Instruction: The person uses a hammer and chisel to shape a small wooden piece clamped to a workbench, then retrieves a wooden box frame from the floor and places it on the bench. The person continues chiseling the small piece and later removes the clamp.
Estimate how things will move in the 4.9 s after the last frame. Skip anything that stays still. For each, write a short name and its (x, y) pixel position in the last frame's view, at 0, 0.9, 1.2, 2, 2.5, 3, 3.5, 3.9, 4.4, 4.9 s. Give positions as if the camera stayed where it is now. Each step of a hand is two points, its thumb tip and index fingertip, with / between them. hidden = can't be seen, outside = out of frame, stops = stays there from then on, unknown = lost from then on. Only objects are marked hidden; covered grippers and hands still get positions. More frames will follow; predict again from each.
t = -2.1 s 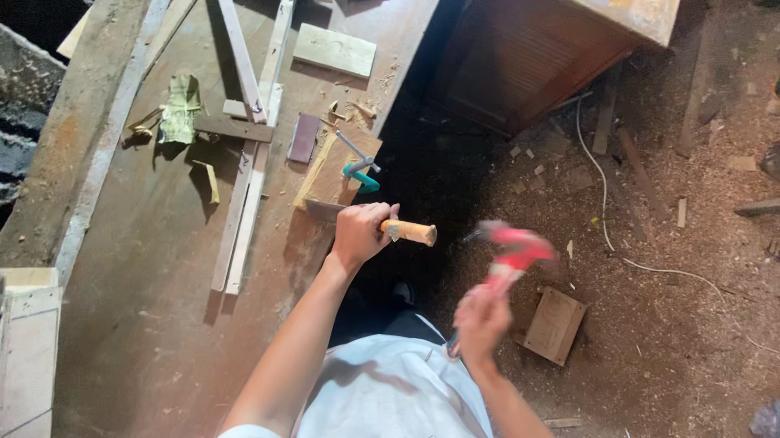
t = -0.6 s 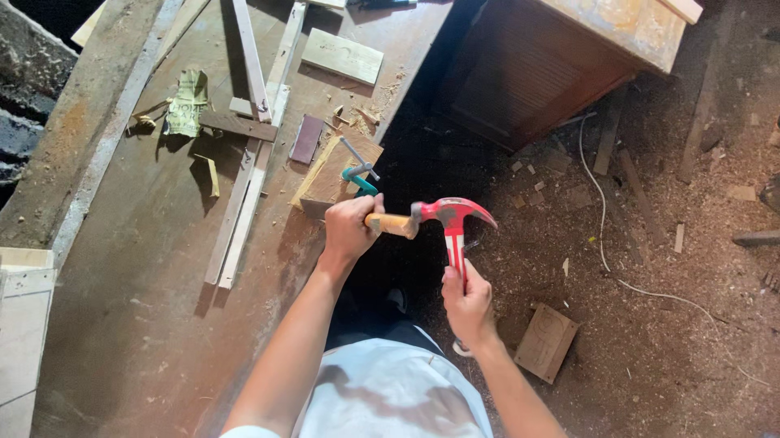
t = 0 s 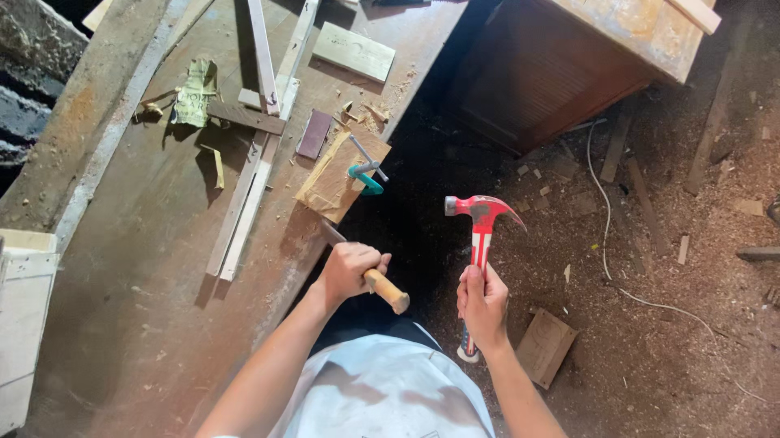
red claw hammer: (479, 252) (458, 253) (457, 249) (473, 240) (481, 252) (438, 263) (454, 252) (476, 225) (503, 225) (505, 224)
wood-handled chisel: (367, 271) (355, 241) (361, 229) (359, 210) (356, 204) (351, 212) (359, 209) (374, 204) (370, 196) (370, 196)
left hand: (388, 259)/(371, 270) (378, 224)/(354, 239) (384, 211)/(362, 227) (379, 188)/(368, 209) (375, 183)/(364, 204) (372, 186)/(361, 206) (377, 186)/(362, 207) (394, 187)/(381, 205) (389, 176)/(378, 194) (388, 177)/(379, 195)
right hand: (473, 268)/(463, 282) (454, 269)/(446, 284) (452, 267)/(444, 281) (466, 259)/(456, 268) (467, 266)/(462, 273) (433, 272)/(440, 270) (445, 258)/(452, 263) (471, 247)/(473, 252) (490, 238)/(483, 253) (494, 239)/(485, 247)

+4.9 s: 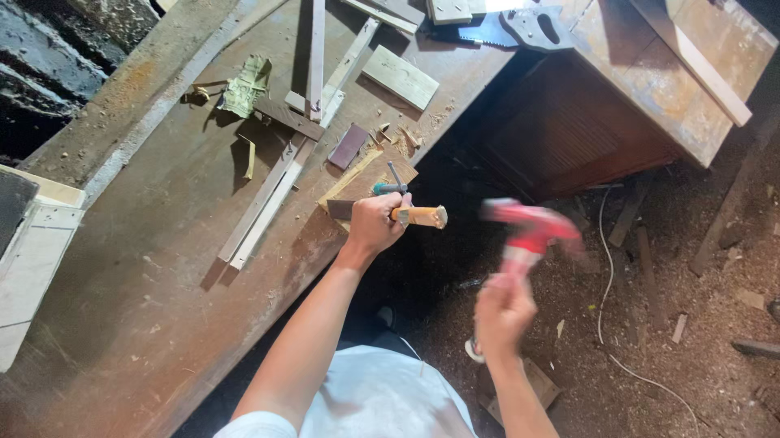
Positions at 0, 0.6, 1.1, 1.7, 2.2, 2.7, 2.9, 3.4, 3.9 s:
red claw hammer: (516, 263) (555, 252) (526, 241) (482, 237) (544, 227) (450, 256) (489, 243) (486, 234) (454, 227)
wood-handled chisel: (390, 213) (390, 211) (384, 206) (385, 205) (386, 200) (385, 201) (382, 204) (379, 195) (266, 162)
left hand: (410, 198)/(398, 213) (412, 195)/(397, 212) (406, 189)/(397, 204) (404, 189)/(394, 201) (401, 190)/(395, 192) (403, 185)/(393, 198) (402, 188)/(393, 200) (398, 182)/(388, 191) (279, 138)/(280, 163)
right hand: (503, 275)/(493, 282) (534, 266)/(518, 277) (514, 260)/(501, 273) (474, 253)/(473, 269) (523, 243)/(514, 255) (448, 272)/(448, 278) (487, 263)/(482, 276) (480, 257)/(474, 268) (447, 243)/(439, 257)

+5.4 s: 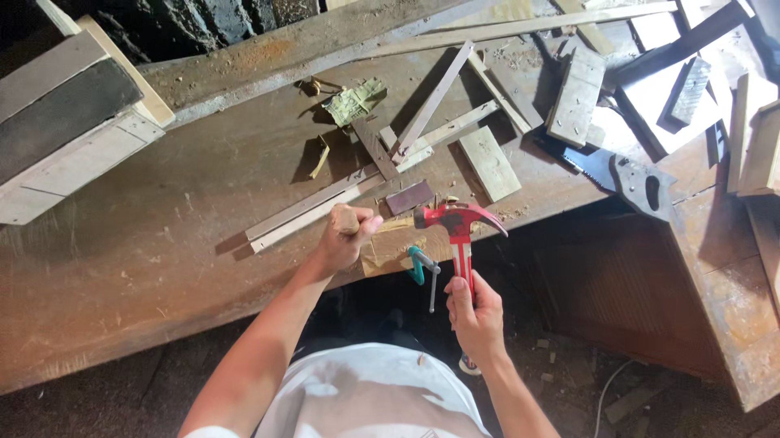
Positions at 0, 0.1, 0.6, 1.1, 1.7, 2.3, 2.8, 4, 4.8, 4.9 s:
red claw hammer: (462, 260) (464, 259) (499, 296) (492, 310) (489, 306) (510, 344) (529, 360) (548, 373) (533, 364) (503, 350)
wood-handled chisel: (352, 230) (359, 226) (422, 268) (415, 268) (419, 264) (421, 265) (419, 263) stops
left hand: (380, 216)/(355, 235) (386, 220)/(363, 239) (445, 267)/(429, 271) (431, 273)/(427, 273) (439, 268)/(426, 270) (441, 269)/(429, 267) (441, 267)/(428, 268) (441, 264)/(410, 266) (434, 259)/(410, 265) (433, 260)/(411, 264)
right hand: (457, 276)/(450, 291) (457, 277)/(449, 291) (489, 311)/(472, 320) (480, 325)/(461, 333) (478, 322)/(459, 331) (495, 358)/(479, 367) (505, 370)/(497, 375) (530, 379)/(513, 381) (502, 369)/(497, 378) (503, 366)/(496, 374)

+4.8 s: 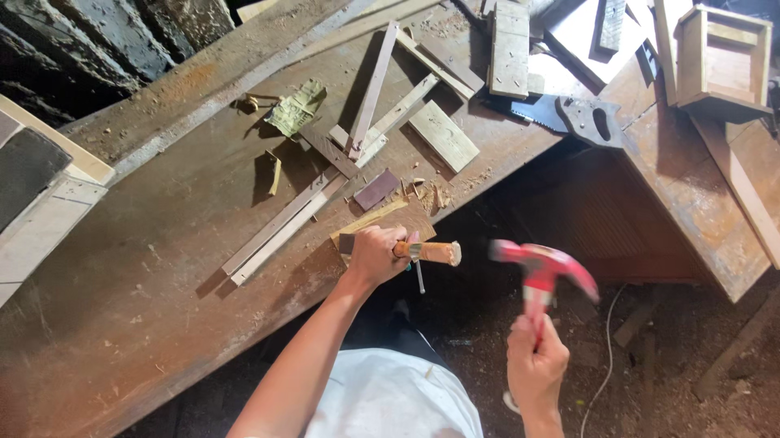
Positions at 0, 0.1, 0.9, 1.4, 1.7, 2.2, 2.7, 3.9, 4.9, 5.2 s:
red claw hammer: (536, 302) (506, 298) (516, 304) (521, 297) (546, 298) (540, 291) (545, 299) (518, 290) (561, 308) (532, 300)
left hand: (418, 236)/(396, 248) (417, 237)/(397, 247) (409, 229)/(404, 222) (407, 232)/(415, 208) (401, 234)/(415, 213) (400, 237)/(411, 218) stops
right hand: (511, 315)/(509, 326) (510, 313)/(506, 323) (505, 319)/(504, 329) (512, 317)/(505, 326) (520, 311)/(510, 320) (518, 305)/(506, 317) (519, 305)/(508, 314) (502, 322)/(506, 294) (530, 345)/(518, 339) (522, 345)/(515, 343)

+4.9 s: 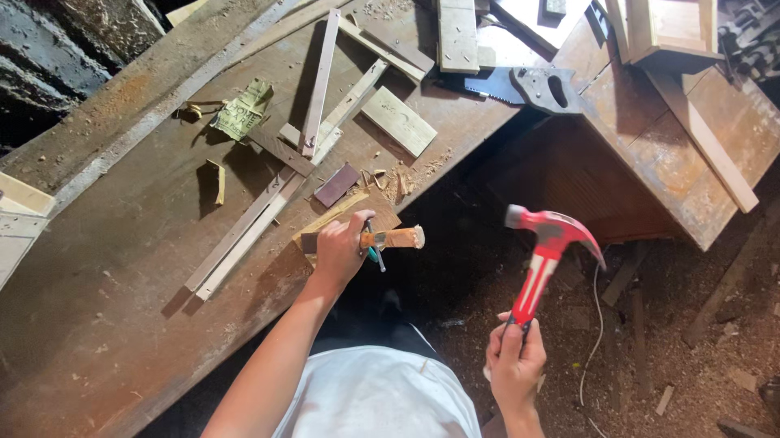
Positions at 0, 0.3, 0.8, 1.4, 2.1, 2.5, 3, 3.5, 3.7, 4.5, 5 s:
red claw hammer: (534, 283) (504, 279) (488, 289) (511, 271) (483, 288) (476, 283) (518, 276) (476, 283) (538, 271) (529, 285) (512, 278)
right hand: (507, 324)/(496, 320) (499, 326)/(493, 324) (486, 330)/(487, 323) (506, 319)/(497, 316) (495, 332)/(496, 329) (483, 321)/(488, 317) (513, 319)/(504, 319) (488, 323)/(489, 322) (520, 315)/(511, 310) (504, 316)/(501, 312) (505, 321)/(507, 316)

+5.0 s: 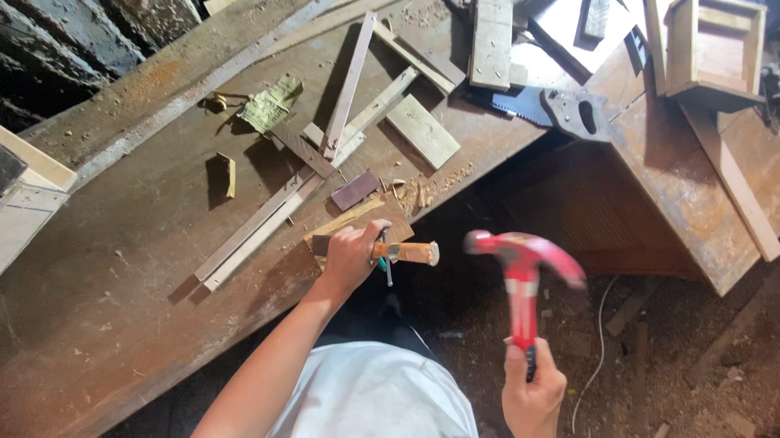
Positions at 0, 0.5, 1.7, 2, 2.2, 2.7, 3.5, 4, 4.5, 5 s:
red claw hammer: (523, 307) (489, 308) (489, 247) (430, 213) (408, 197) (404, 166) (577, 123) hidden hidden hidden
wood-handled chisel: (375, 249) (374, 251) (392, 269) (399, 268) (399, 268) (399, 268) (399, 268) hidden hidden hidden
open wooden box frame: hidden hidden hidden hidden hidden hidden (257, 286) (257, 286) (275, 309) (261, 332)
left hand: (381, 244)/(385, 226) (380, 244)/(384, 226) (365, 260)/(354, 221) (354, 272)/(325, 242) (338, 290)/(307, 272) (298, 330)/(274, 318) (266, 370)/(248, 363) (241, 376)/(220, 371) (242, 359)/(225, 362) (222, 390)/(214, 390)
right hand: (510, 349)/(512, 343) (491, 350)/(495, 345) (486, 286)/(479, 297) (449, 240)/(449, 239) (428, 214)/(430, 198) (430, 179)/(424, 160) (371, 298)/(370, 287) (312, 288)/(316, 277) (305, 293)/(309, 256) (302, 317)/(307, 282)

